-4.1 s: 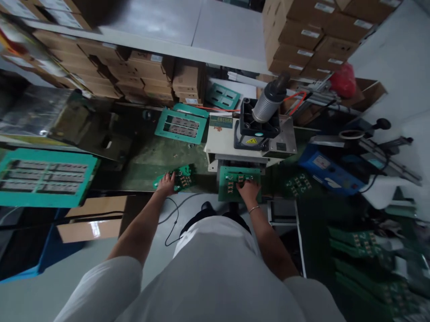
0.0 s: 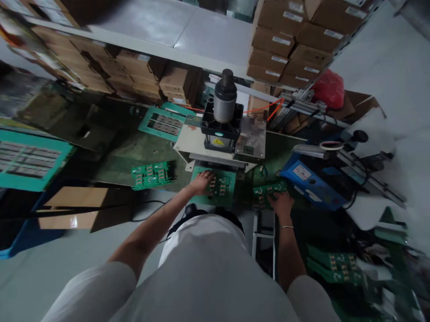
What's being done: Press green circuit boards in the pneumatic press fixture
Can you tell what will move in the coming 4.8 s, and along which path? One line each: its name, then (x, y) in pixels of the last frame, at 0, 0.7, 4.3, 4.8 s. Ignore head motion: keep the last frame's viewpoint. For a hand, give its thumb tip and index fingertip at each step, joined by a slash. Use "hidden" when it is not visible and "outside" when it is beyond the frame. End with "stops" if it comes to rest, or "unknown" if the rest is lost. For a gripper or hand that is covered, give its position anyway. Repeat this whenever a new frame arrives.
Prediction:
green circuit board: (216, 186) (158, 174) (144, 174) (144, 174)
green circuit board: (269, 193) (242, 199) hidden hidden
left hand: (209, 192)/(213, 175) (162, 187)/(165, 165) (187, 196)/(190, 182) (193, 191)/(192, 181)
right hand: (268, 197)/(272, 196) (237, 198)/(243, 200) unknown

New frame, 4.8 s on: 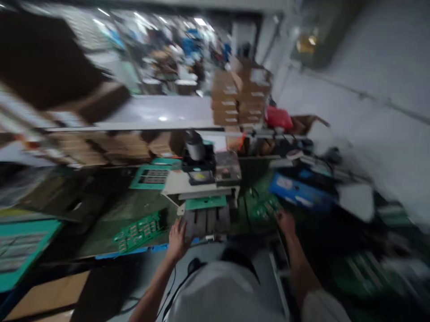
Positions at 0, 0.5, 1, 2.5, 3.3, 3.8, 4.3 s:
green circuit board: hidden (207, 220) (211, 222) (142, 231) stops
green circuit board: (265, 210) (267, 209) (271, 209) (199, 222) (202, 209) (202, 209) hidden
left hand: (189, 233)/(187, 222) (199, 231)/(194, 216) (206, 236)/(210, 214) (188, 237)/(192, 216) (193, 238)/(188, 216) (194, 227)/(181, 217) (193, 225)/(182, 217)
right hand: (275, 212)/(276, 214) (272, 213)/(275, 212) (274, 213)/(278, 212) (210, 225)/(219, 219) (235, 195)/(239, 197) (259, 200)/(262, 199) (273, 214)/(276, 213)

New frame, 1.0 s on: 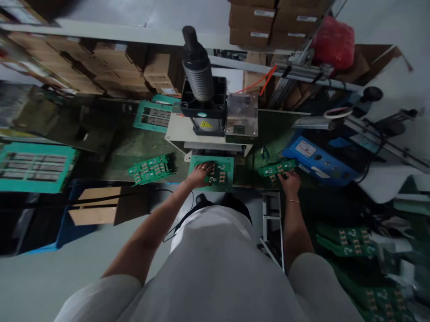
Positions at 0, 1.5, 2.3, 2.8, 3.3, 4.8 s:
green circuit board: (214, 174) (148, 170) stops
green circuit board: (277, 171) (201, 174) (204, 163) (204, 163) hidden hidden
green circuit board: hidden (278, 174) (278, 174) (278, 174) (273, 169) (257, 172)
left hand: (208, 184)/(213, 166) (190, 182)/(194, 165) (196, 183)/(191, 164) (196, 175)/(184, 164) (195, 173)/(184, 164) (209, 169)/(211, 157)
right hand: (279, 175)/(282, 174) (212, 176)/(222, 172) (241, 151)/(245, 154) (266, 160)/(269, 159) (277, 175)/(280, 174) (256, 173)/(261, 176)

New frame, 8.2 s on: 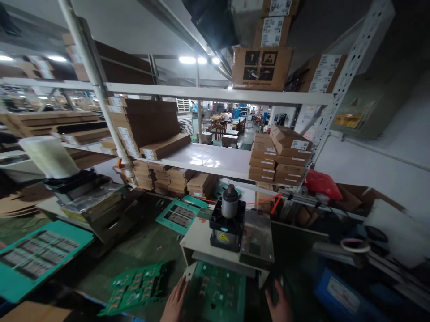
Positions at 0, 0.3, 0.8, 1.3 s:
left hand: (184, 303)/(186, 283) (187, 310)/(185, 286) (197, 308)/(195, 283) (203, 311)/(199, 286)
right hand: (267, 289)/(266, 283) (292, 311)/(295, 313) outside outside

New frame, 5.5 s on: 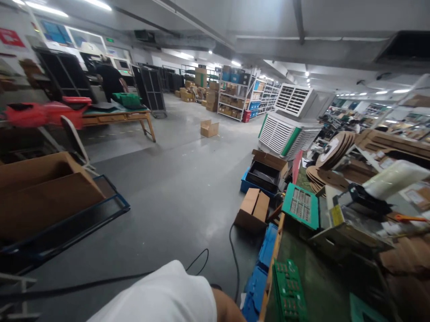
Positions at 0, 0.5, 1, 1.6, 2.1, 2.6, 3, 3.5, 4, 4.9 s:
green circuit board: hidden outside hidden hidden hidden outside outside (310, 299) (309, 293) (310, 302)

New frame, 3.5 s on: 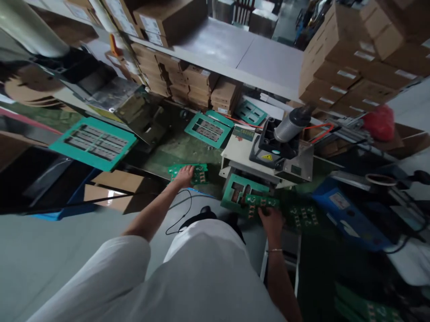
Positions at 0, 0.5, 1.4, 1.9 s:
green circuit board: (263, 207) (247, 195) stops
left hand: (200, 177)/(198, 168) (208, 185)/(212, 169) (229, 199)/(230, 179) (227, 199)/(223, 180)
right hand: (260, 209)/(264, 211) (243, 194)/(249, 196) (267, 194)/(274, 190) (274, 182)/(274, 183)

